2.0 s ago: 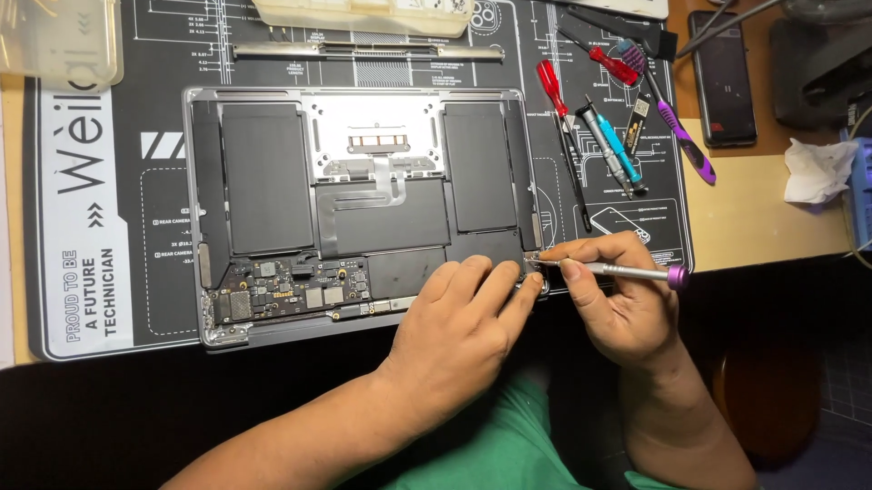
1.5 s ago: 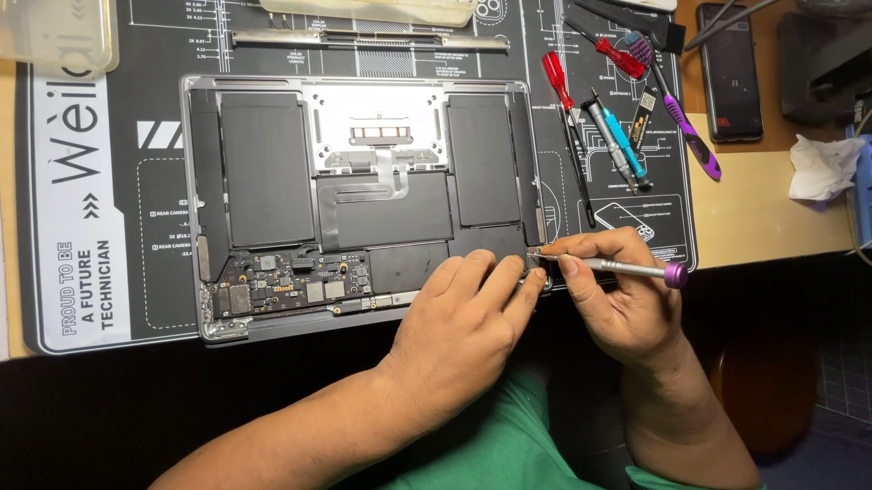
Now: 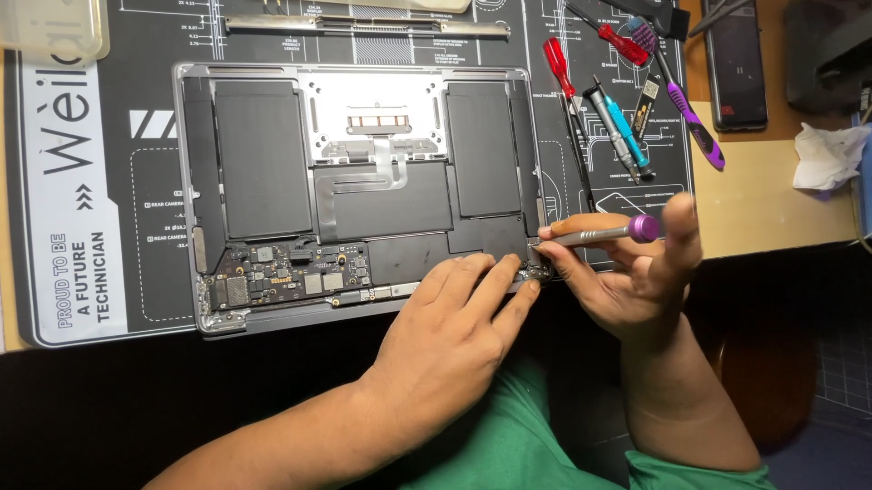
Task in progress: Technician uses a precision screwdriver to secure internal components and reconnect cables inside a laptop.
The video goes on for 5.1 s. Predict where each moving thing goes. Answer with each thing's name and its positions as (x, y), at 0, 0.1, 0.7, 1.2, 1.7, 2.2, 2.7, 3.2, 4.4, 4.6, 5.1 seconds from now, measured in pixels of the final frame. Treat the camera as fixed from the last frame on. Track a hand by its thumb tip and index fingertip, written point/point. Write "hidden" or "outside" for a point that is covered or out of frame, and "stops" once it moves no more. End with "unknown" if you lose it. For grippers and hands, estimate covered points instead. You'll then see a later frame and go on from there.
silver screwdriver with purple cap: (604, 235) (596, 240) (596, 244) (593, 237) (596, 234) (655, 160) (622, 155) (595, 164) stops
grey screwdriver with black cap: (612, 131) (612, 131) (612, 131) (612, 131) (612, 131) (612, 131) (612, 131) (667, 62) outside outside (94, 68)
left hand: (501, 313)/(532, 281) (504, 310)/(532, 280) (505, 308)/(532, 279) (503, 304)/(531, 280) (508, 303)/(531, 279) (269, 216)/(244, 169) (148, 160)/(112, 110) (150, 168)/(110, 113) (119, 161)/(102, 122) (116, 166)/(99, 123) (125, 191)/(66, 155)
right hand: (546, 252)/(684, 207) (542, 257)/(633, 226) (581, 250)/(634, 232) (601, 240)/(640, 219) (598, 238)/(637, 217) (641, 168)/(652, 178) (628, 155)/(633, 142) (664, 89)/(667, 98) outside outside (157, 108)/(140, 85)

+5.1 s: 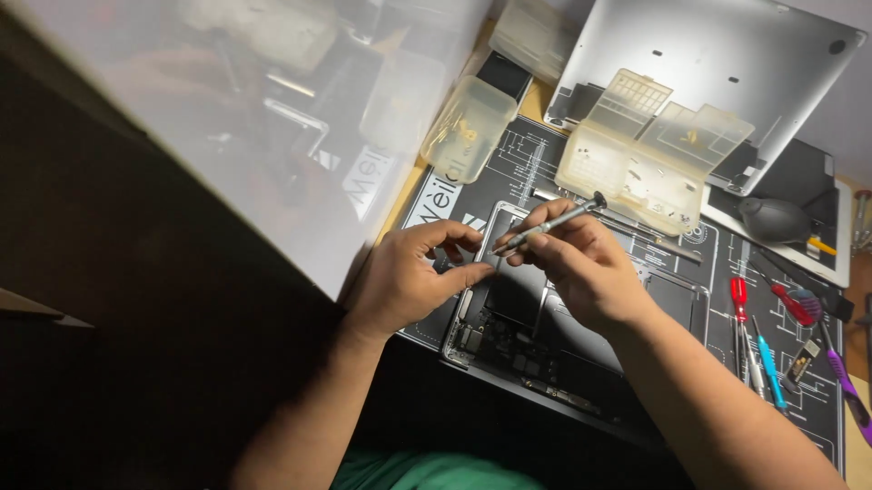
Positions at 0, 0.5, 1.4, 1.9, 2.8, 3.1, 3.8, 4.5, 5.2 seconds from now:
grey screwdriver with black cap: (550, 223) (535, 227) (539, 237) (582, 357) (515, 362) (515, 361) (508, 361) (481, 356) (465, 352)
left hand: (492, 267)/(481, 241) (482, 256)/(480, 252) (486, 261)/(476, 258) (444, 300)/(444, 303) (465, 368)/(448, 322) (464, 367)/(448, 323) (465, 369)/(447, 323) (453, 368)/(447, 321) (454, 371)/(447, 320)
right hand: (533, 239)/(526, 224) (517, 238)/(511, 226) (515, 248)/(512, 237) (548, 368)/(554, 351) (490, 362)/(498, 353) (486, 364)/(497, 354) (483, 367)/(493, 354) (461, 361)/(472, 361) (487, 375)/(492, 337)

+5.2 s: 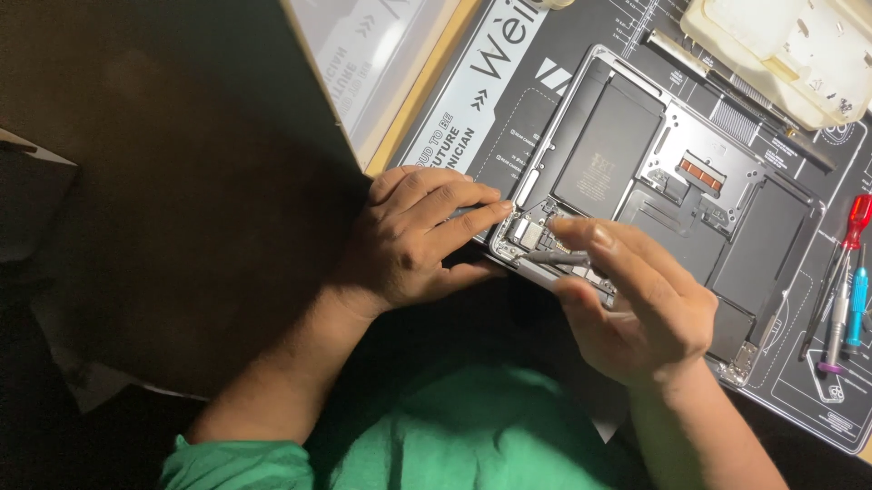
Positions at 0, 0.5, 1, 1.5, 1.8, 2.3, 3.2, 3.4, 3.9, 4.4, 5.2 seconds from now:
grey screwdriver with black cap: (563, 257) (572, 261) (567, 255) (580, 263) (575, 260) (570, 251) (792, 129) outside outside outside (576, 302)
right hand: (567, 285)/(591, 238) (554, 259)/(603, 247) (572, 264)/(615, 233) (565, 264)/(629, 257) (564, 266)/(627, 244) (546, 275)/(623, 237) (788, 135)/(762, 126) outside outside outside (532, 290)/(554, 280)

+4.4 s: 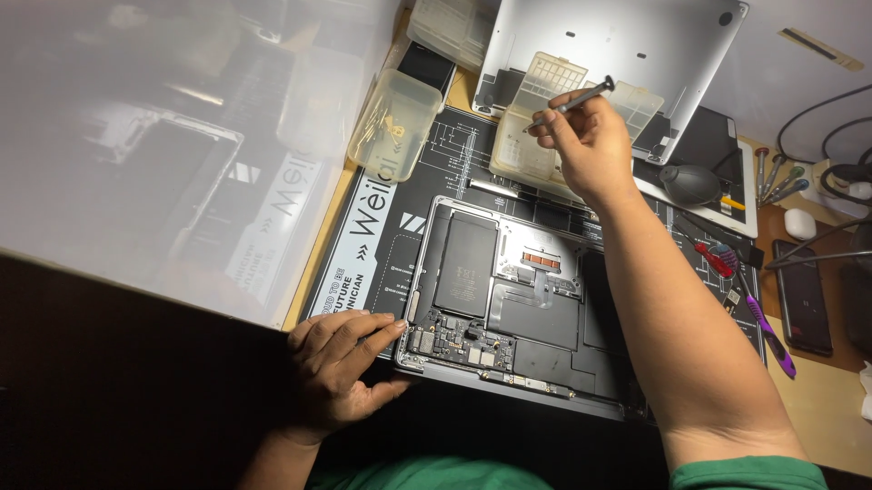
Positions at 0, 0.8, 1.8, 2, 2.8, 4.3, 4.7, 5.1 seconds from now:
grey screwdriver with black cap: (572, 103) (464, 384) (463, 379) (464, 378) (424, 340) stops
left hand: (418, 377)/(401, 326) (411, 368)/(396, 323) (414, 365)/(397, 323) (414, 363)/(397, 323) (406, 370)/(394, 324) (404, 367)/(396, 323) (408, 363)/(394, 322) (408, 360)/(394, 323)
right hand: (550, 111)/(556, 107) (431, 384)/(445, 370) (431, 375)/(444, 367) (431, 373)/(447, 365) (416, 361)/(420, 307) (429, 345)/(444, 322) (433, 359)/(441, 324) (429, 355)/(440, 315)

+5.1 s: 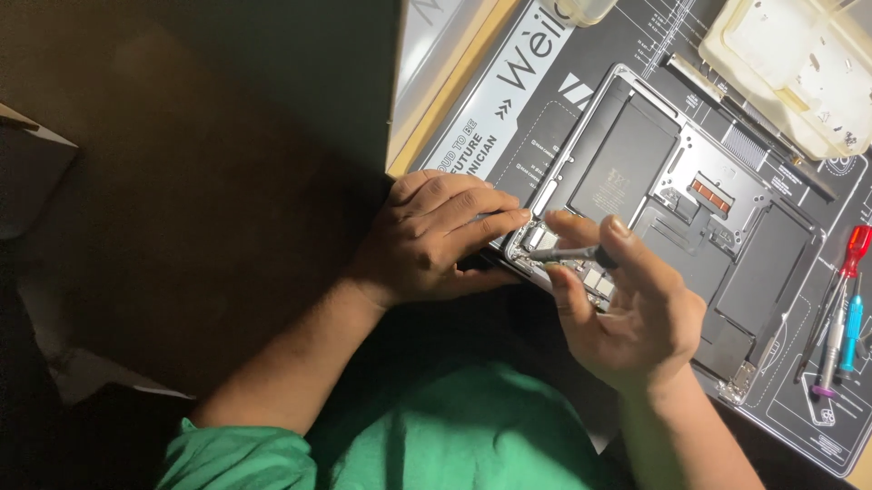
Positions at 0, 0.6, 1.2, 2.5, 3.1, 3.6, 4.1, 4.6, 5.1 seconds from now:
grey screwdriver with black cap: (567, 255) (579, 258) (569, 256) (705, 252) outside outside outside outside outside
left hand: (528, 263)/(524, 214) (523, 277)/(528, 214) (530, 269)/(528, 213) (532, 286)/(529, 217) (531, 288)/(533, 219) (532, 284)/(532, 220) (687, 275)/(717, 225) (796, 182)/(836, 146) (806, 167)/(817, 167)
right hand: (556, 267)/(615, 227) (563, 261)/(626, 249) (544, 280)/(620, 242) (644, 261)/(857, 211) outside outside outside outside outside

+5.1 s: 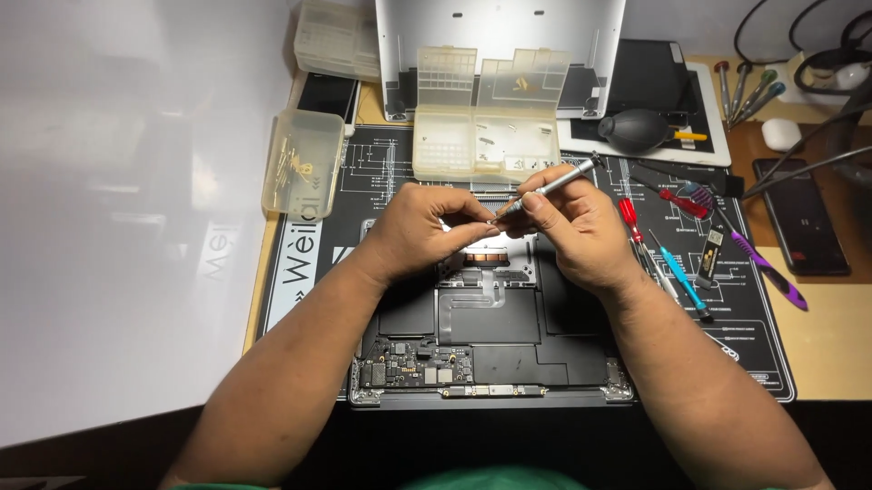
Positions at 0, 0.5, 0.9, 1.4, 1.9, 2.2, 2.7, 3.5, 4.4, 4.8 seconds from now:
grey screwdriver with black cap: (548, 188) (546, 201) (570, 197) (718, 397) (687, 406) (681, 405) (672, 409) (649, 397) (651, 400) (649, 389)
left hand: (490, 228)/(495, 225) (487, 234)/(488, 230) (493, 247)/(493, 226) (494, 281)/(491, 261) (475, 238)/(460, 238) stops
right hand: (530, 196)/(523, 189) (515, 215)/(513, 210) (524, 206)/(518, 198) (675, 392)/(674, 382) (648, 398)/(644, 393) (639, 399)/(636, 388) (633, 410)/(631, 390) (631, 413)/(685, 394) (649, 400)/(687, 403) (661, 407)/(696, 384)

